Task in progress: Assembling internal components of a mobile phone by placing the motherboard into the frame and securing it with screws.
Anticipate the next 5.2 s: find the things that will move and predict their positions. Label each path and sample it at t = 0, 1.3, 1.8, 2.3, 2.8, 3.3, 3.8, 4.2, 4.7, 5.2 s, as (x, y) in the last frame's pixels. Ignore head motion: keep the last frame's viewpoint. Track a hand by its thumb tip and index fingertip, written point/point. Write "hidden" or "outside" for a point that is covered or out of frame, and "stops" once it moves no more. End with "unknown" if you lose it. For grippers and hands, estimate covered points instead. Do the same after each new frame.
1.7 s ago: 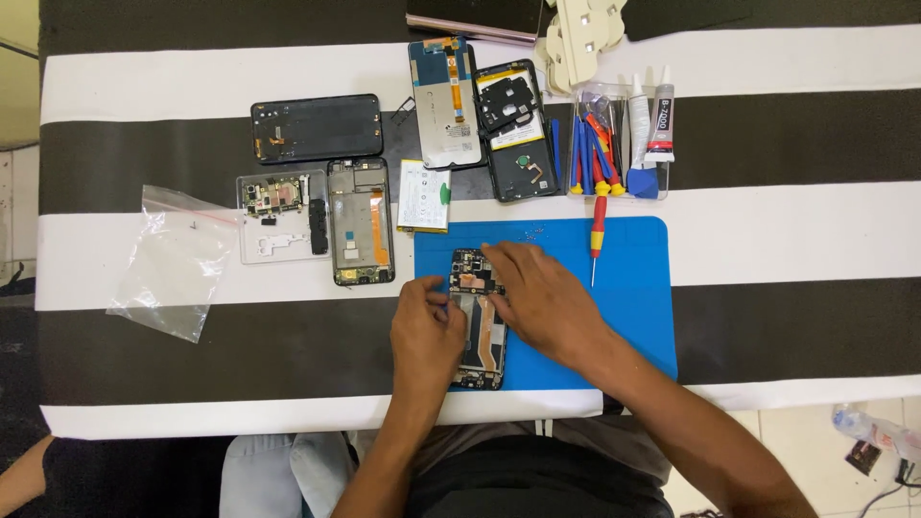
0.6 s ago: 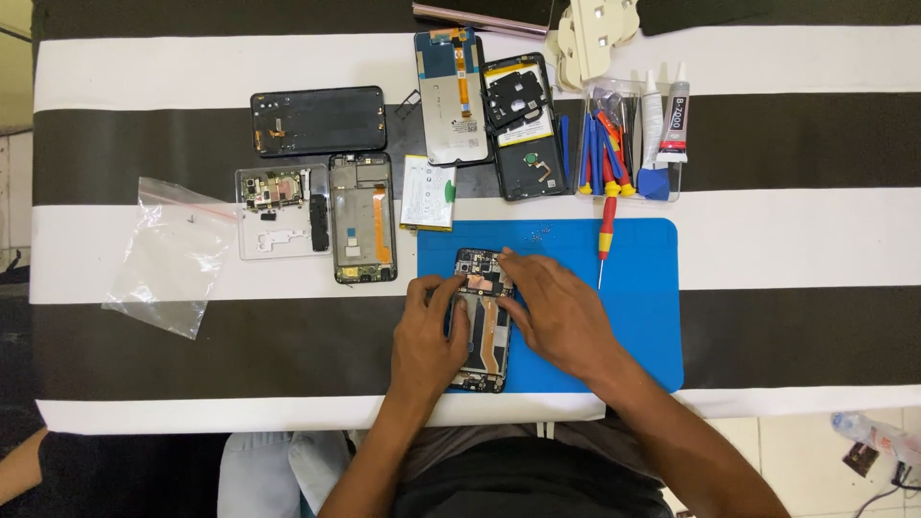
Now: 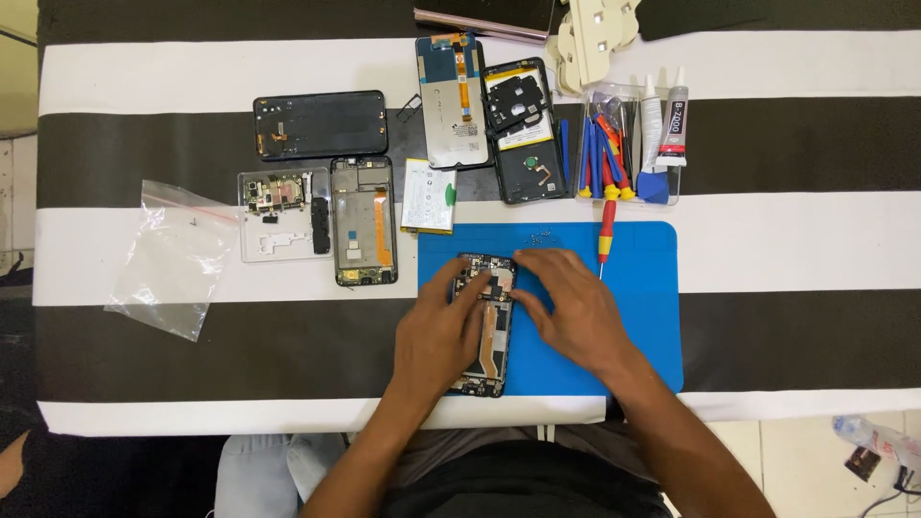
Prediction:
left hand: (477, 303)/(487, 274) (486, 325)/(480, 286) (483, 332)/(474, 289) (482, 329)/(475, 290) (484, 323)/(477, 285) (487, 312)/(477, 277) (481, 312)/(483, 269) stops
right hand: (518, 294)/(513, 258) (501, 299)/(503, 256) (486, 295)/(475, 258) (490, 297)/(478, 255) (490, 298)/(481, 252) (490, 296)/(483, 255) (501, 293)/(493, 255) (503, 295)/(493, 259) (499, 286)/(487, 252) (517, 294)/(504, 268)

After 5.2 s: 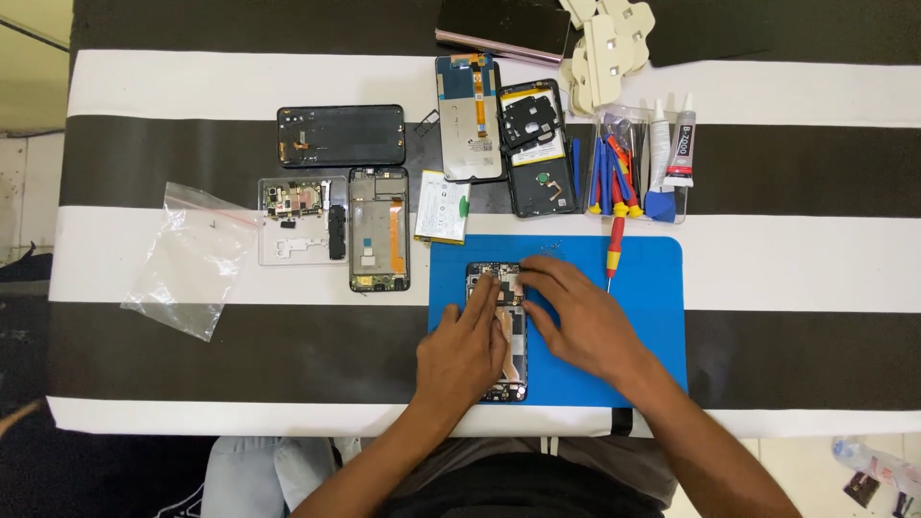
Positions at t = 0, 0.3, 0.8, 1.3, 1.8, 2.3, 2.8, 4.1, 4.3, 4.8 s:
red and yellow screwdriver: (614, 252) (614, 252) (614, 252) (586, 247) (565, 247) (616, 228) (603, 229) (638, 228) (632, 230) (625, 233)
left hand: (492, 322)/(497, 280) (493, 322)/(497, 281) (494, 321)/(501, 280) (497, 324)/(518, 280) (496, 325)/(517, 281) (495, 325)/(517, 281) (496, 325)/(518, 281) (558, 252)/(554, 249) stops
right hand: (528, 305)/(517, 279) (533, 327)/(524, 303) (594, 265)/(602, 241) (579, 257)/(614, 196) (557, 259)/(597, 210) (611, 232)/(667, 190) (597, 233)/(648, 192) (639, 228)/(698, 192) (628, 231)/(691, 195) (619, 236)/(683, 198)

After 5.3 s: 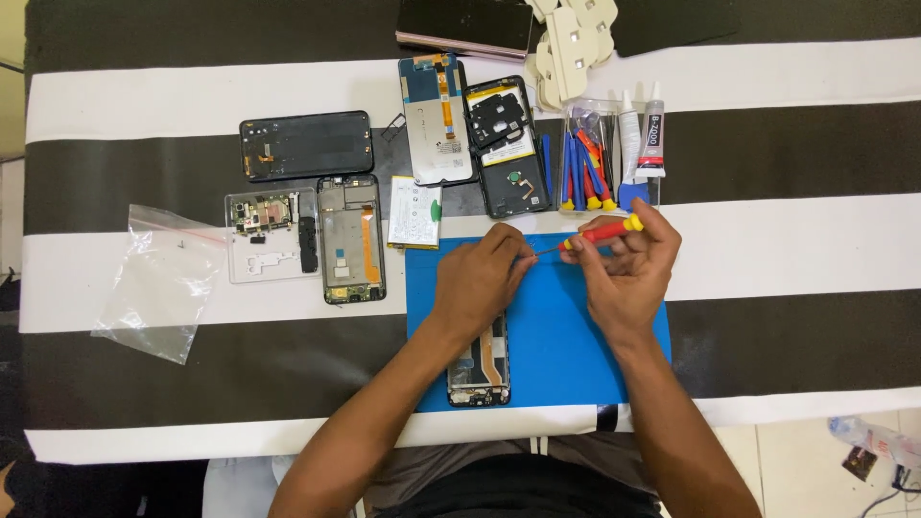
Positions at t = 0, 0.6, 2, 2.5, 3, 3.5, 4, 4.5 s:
right hand: (582, 241)/(642, 200) (590, 236)/(654, 198) (596, 234)/(661, 199) (595, 235)/(659, 200) (592, 238)/(658, 202) (593, 239)/(658, 201) (589, 241)/(653, 203) (590, 241)/(646, 199)

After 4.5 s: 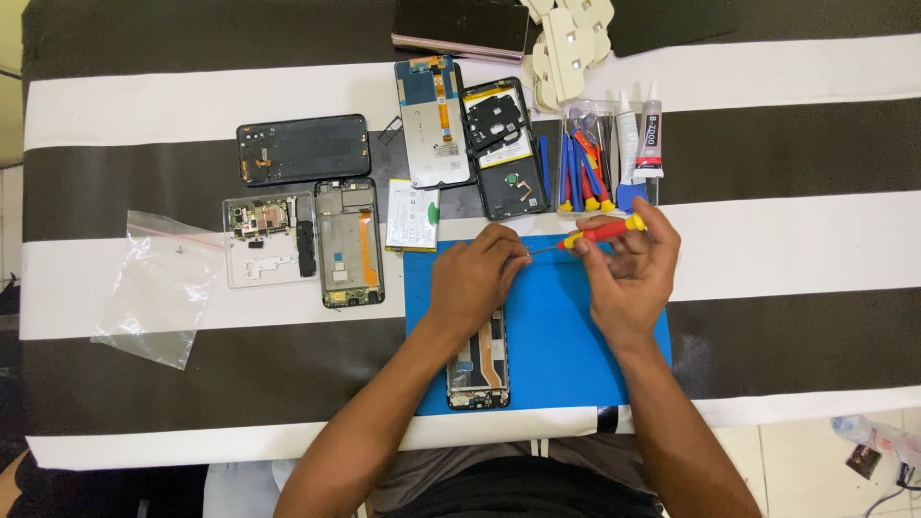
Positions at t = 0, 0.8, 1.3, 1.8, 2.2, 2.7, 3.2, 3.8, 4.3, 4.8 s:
left hand: (527, 254)/(523, 253) (519, 248)/(520, 246) (522, 249)/(524, 250) (522, 247)/(524, 248) (517, 237)/(521, 238) (518, 239)/(524, 239) (521, 240)/(527, 241) (523, 242)/(529, 242) (520, 240)/(530, 236) (503, 236)/(510, 223)
right hand: (587, 243)/(644, 201) (586, 240)/(641, 197) (586, 240)/(648, 202) (591, 239)/(651, 202) (579, 244)/(637, 207) (592, 243)/(656, 214) (589, 244)/(657, 212) (590, 242)/(661, 211) (585, 243)/(655, 222) (582, 246)/(651, 219)

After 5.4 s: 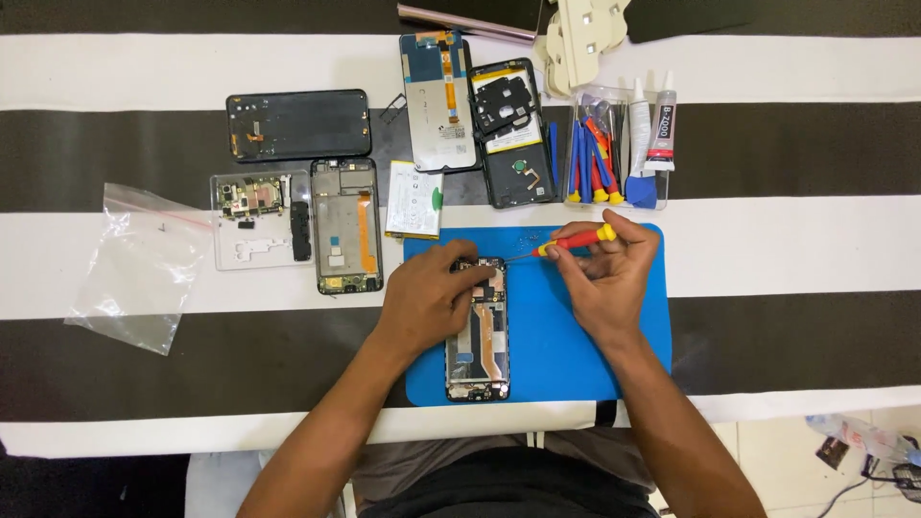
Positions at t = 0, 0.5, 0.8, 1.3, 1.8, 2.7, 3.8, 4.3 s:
left hand: (470, 282)/(490, 274) (468, 282)/(493, 276) (471, 283)/(493, 276) (470, 279)/(492, 277) (472, 280)/(492, 277) (469, 280)/(494, 275) (472, 282)/(502, 260) (475, 278)/(493, 272)

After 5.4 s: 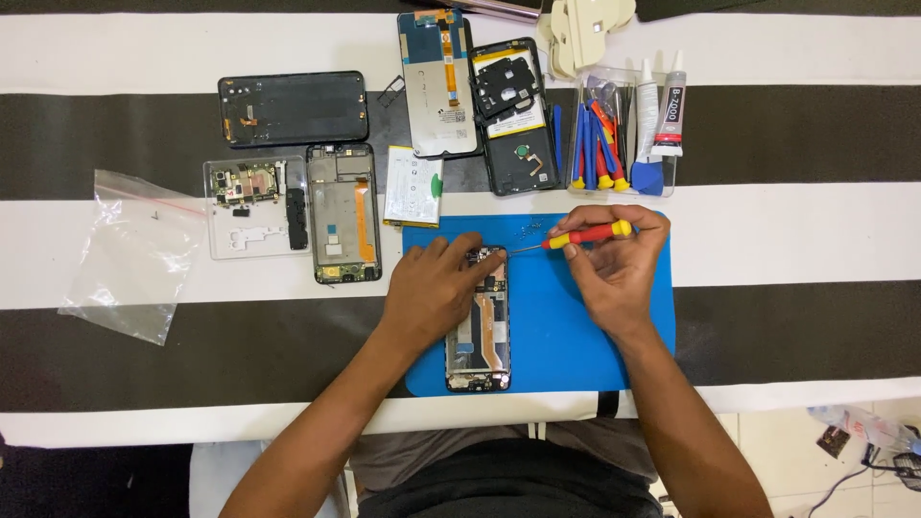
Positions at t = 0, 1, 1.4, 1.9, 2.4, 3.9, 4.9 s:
red and yellow screwdriver: (571, 239) (558, 243) (556, 240) (552, 243) (523, 259) (516, 253) (505, 250)
right hand: (565, 244)/(616, 208) (554, 250)/(596, 200) (551, 249)/(591, 196) (551, 252)/(588, 198) (517, 266)/(511, 237) (509, 255)/(508, 233) (502, 255)/(482, 234)

